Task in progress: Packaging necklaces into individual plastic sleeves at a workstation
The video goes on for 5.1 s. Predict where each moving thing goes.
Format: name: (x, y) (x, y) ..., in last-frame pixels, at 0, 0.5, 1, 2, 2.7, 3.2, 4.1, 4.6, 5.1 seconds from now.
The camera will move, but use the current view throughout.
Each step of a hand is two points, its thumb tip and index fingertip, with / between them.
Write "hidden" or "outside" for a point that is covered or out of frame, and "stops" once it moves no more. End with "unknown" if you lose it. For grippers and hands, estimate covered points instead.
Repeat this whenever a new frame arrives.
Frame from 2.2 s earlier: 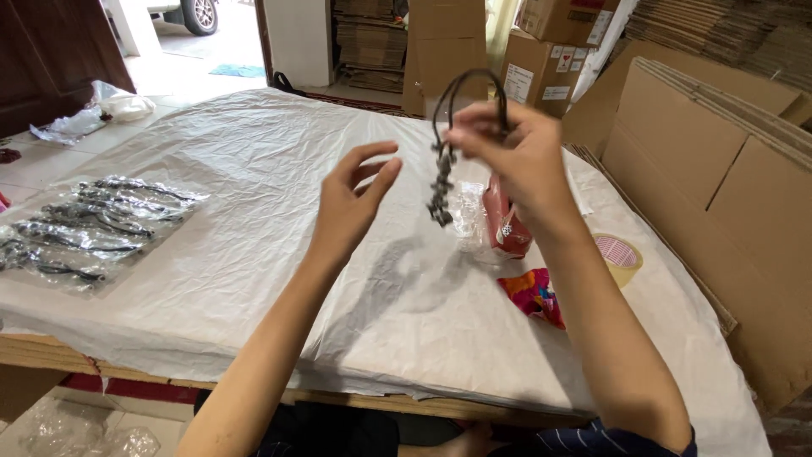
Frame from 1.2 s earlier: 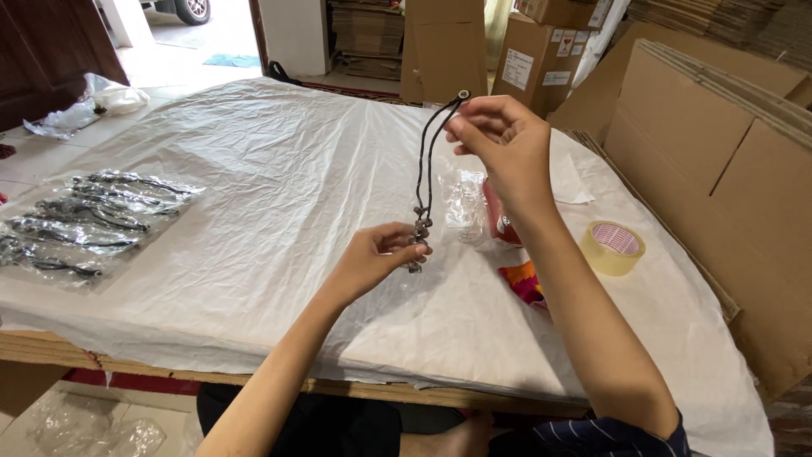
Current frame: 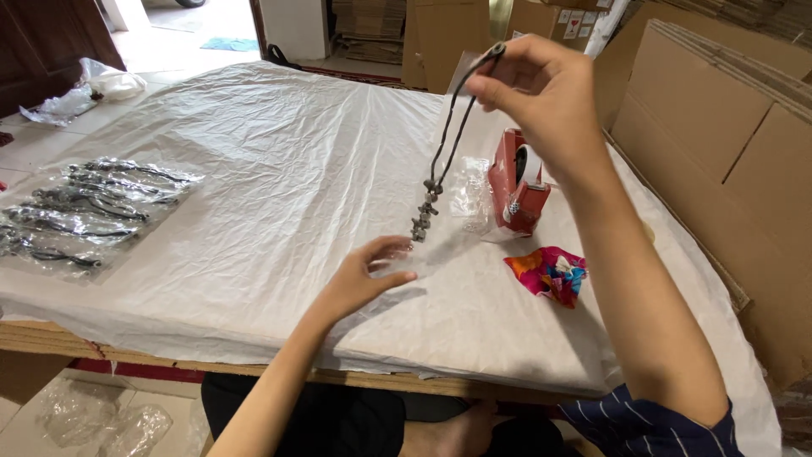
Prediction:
black cord necklace in clear plastic sleeve: (441, 155) (451, 185) (448, 188) (415, 284) (419, 284) (568, 228) (411, 302) (415, 304) (453, 202)
left hand: (413, 275)/(411, 244) (422, 289)/(421, 256) (429, 283)/(429, 256) (403, 251)/(393, 239) (401, 284)/(396, 255) (387, 278)/(391, 266) (388, 237)/(396, 226) (401, 238)/(396, 217) (408, 246)/(403, 239)
right hand: (464, 86)/(476, 73) (473, 91)/(490, 68) (474, 86)/(485, 80) (458, 362)/(448, 341) (463, 351)/(453, 343) (612, 50)/(606, 57) (451, 408)/(435, 398) (440, 440)/(438, 425) (496, 157)/(502, 166)

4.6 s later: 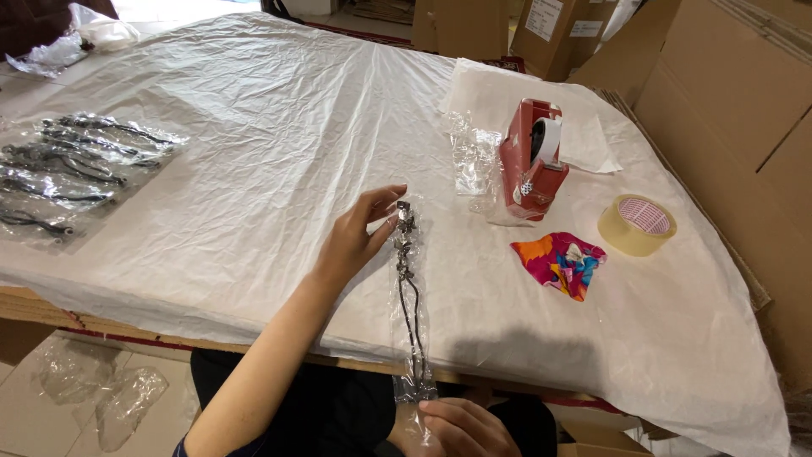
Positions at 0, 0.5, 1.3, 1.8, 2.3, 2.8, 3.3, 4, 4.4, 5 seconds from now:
black cord necklace in clear plastic sleeve: (410, 294) (458, 183) (440, 148) (413, 274) (407, 266) (403, 250) stops
left hand: (398, 220)/(393, 196) (406, 228)/(401, 220) (412, 236)/(401, 188) (377, 228)/(397, 207) (400, 268)/(412, 263) (412, 364)/(413, 314) (406, 318)/(405, 315) (406, 316)/(401, 283) (403, 317)/(407, 284) (406, 309)/(407, 296)
right hand: (429, 442)/(428, 424) (513, 133)/(520, 145) (460, 30)/(478, 30) (439, 342)/(433, 344) (428, 362)/(416, 349) (426, 337)/(415, 326) (418, 311)/(416, 309) (421, 307)/(432, 296) (420, 308)/(432, 293) (419, 304)/(423, 291)

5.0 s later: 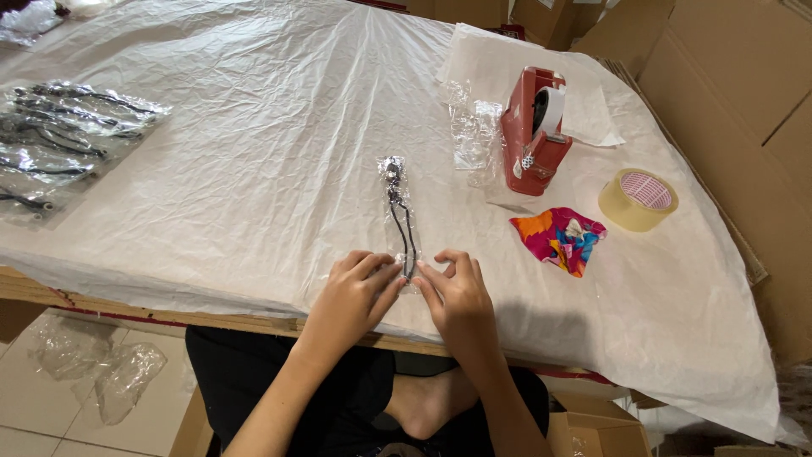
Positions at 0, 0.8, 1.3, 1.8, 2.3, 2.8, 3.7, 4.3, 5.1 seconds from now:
left hand: (402, 283)/(403, 270) (398, 278)/(386, 248) (394, 278)/(388, 245) (395, 278)/(392, 266) (394, 278)/(384, 257) (392, 277)/(380, 249) (392, 277)/(382, 249) (392, 277)/(388, 261) (400, 290)/(413, 265)
right hand: (415, 278)/(420, 265) (426, 276)/(421, 252) (422, 275)/(419, 257) (425, 275)/(420, 262) (422, 275)/(419, 259) (420, 275)/(417, 257) (421, 274)/(416, 256) (422, 272)/(415, 256) (439, 271)/(429, 248)

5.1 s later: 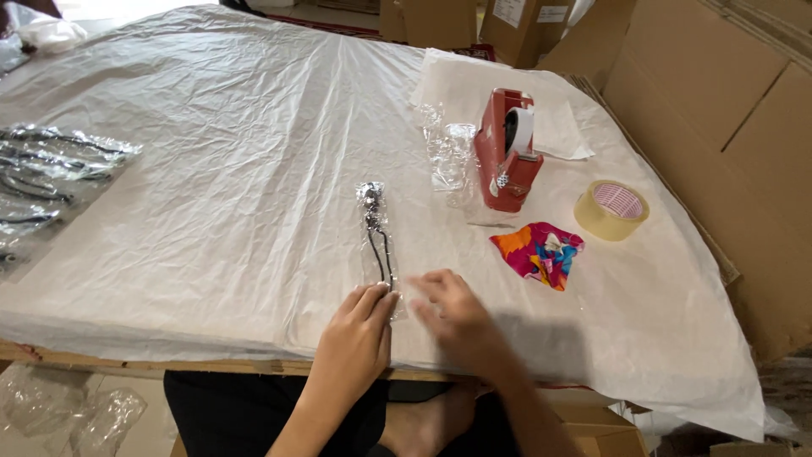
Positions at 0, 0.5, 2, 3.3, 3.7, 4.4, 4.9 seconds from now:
right hand: (423, 298)/(411, 275) (538, 141)/(535, 158) (536, 150)/(535, 151) (530, 163)/(529, 162) (561, 157)/(518, 179) (531, 156)/(525, 161) (531, 159)/(518, 171)

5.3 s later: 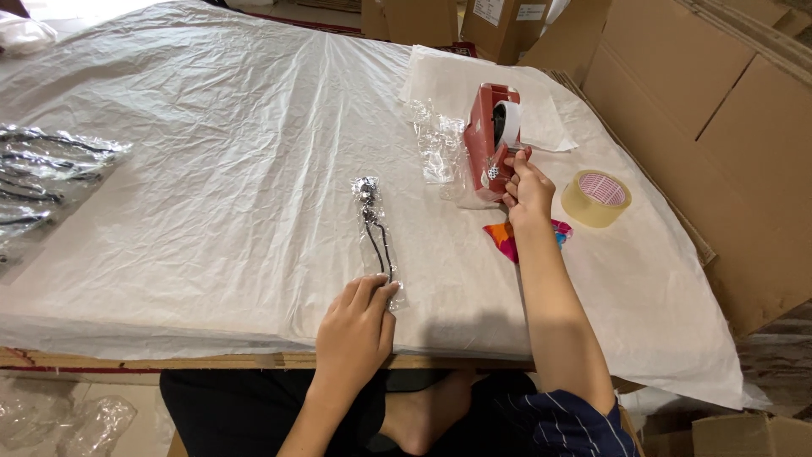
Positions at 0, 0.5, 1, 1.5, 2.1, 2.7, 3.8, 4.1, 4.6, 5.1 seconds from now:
black cord necklace in clear plastic sleeve: (376, 236) (378, 238) (375, 238) (376, 238) (365, 235) (263, 238) (219, 234) (217, 234) (208, 241) (209, 241)
left hand: (386, 310)/(395, 287) (386, 307)/(396, 287) (385, 308)/(395, 287) (385, 307)/(394, 288) (387, 298)/(386, 286) (298, 301)/(296, 280) (254, 289)/(246, 274) (254, 288)/(245, 268) (249, 296)/(252, 275) (253, 297)/(262, 278)
right hand: (518, 149)/(507, 160) (519, 150)/(509, 160) (515, 156)/(502, 163) (525, 143)/(501, 150) (383, 234)/(368, 208) (284, 252)/(259, 222) (244, 259)/(222, 212) (248, 257)/(220, 213) (252, 262)/(220, 216) (250, 258)/(217, 208)

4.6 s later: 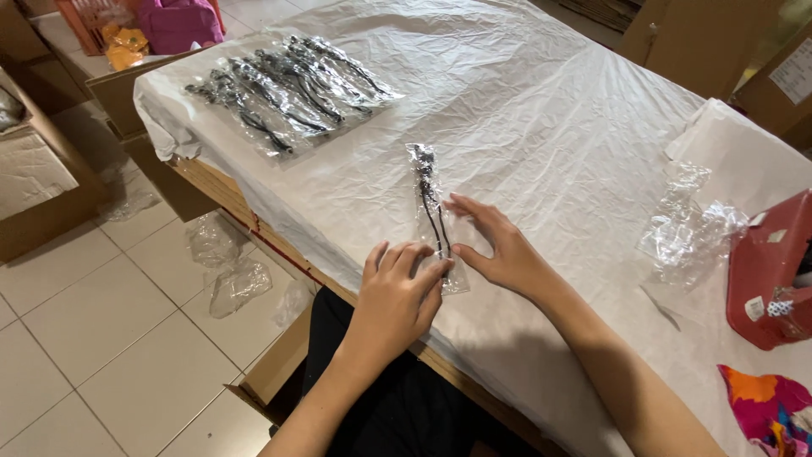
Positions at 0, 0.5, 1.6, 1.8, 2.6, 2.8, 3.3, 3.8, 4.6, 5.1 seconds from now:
black cord necklace in clear plastic sleeve: (433, 216) (432, 216) (429, 216) (428, 216) (454, 240) stops
left hand: (439, 285)/(450, 267) (440, 287)/(456, 274) (436, 288)/(451, 273) (436, 289)/(451, 273) (447, 314)/(465, 301) (447, 314)/(467, 299) (446, 315)/(467, 300) (445, 316)/(467, 295) (471, 347)/(475, 310) (480, 350)/(476, 319)
right hand: (451, 252)/(450, 197) (454, 249)/(454, 189) (444, 224)/(437, 224) (444, 219)/(435, 217) (465, 249)/(471, 246) (462, 259)/(466, 260) (472, 241)/(469, 248) (464, 276)/(465, 256) (458, 281)/(453, 247) (469, 247)/(468, 254)

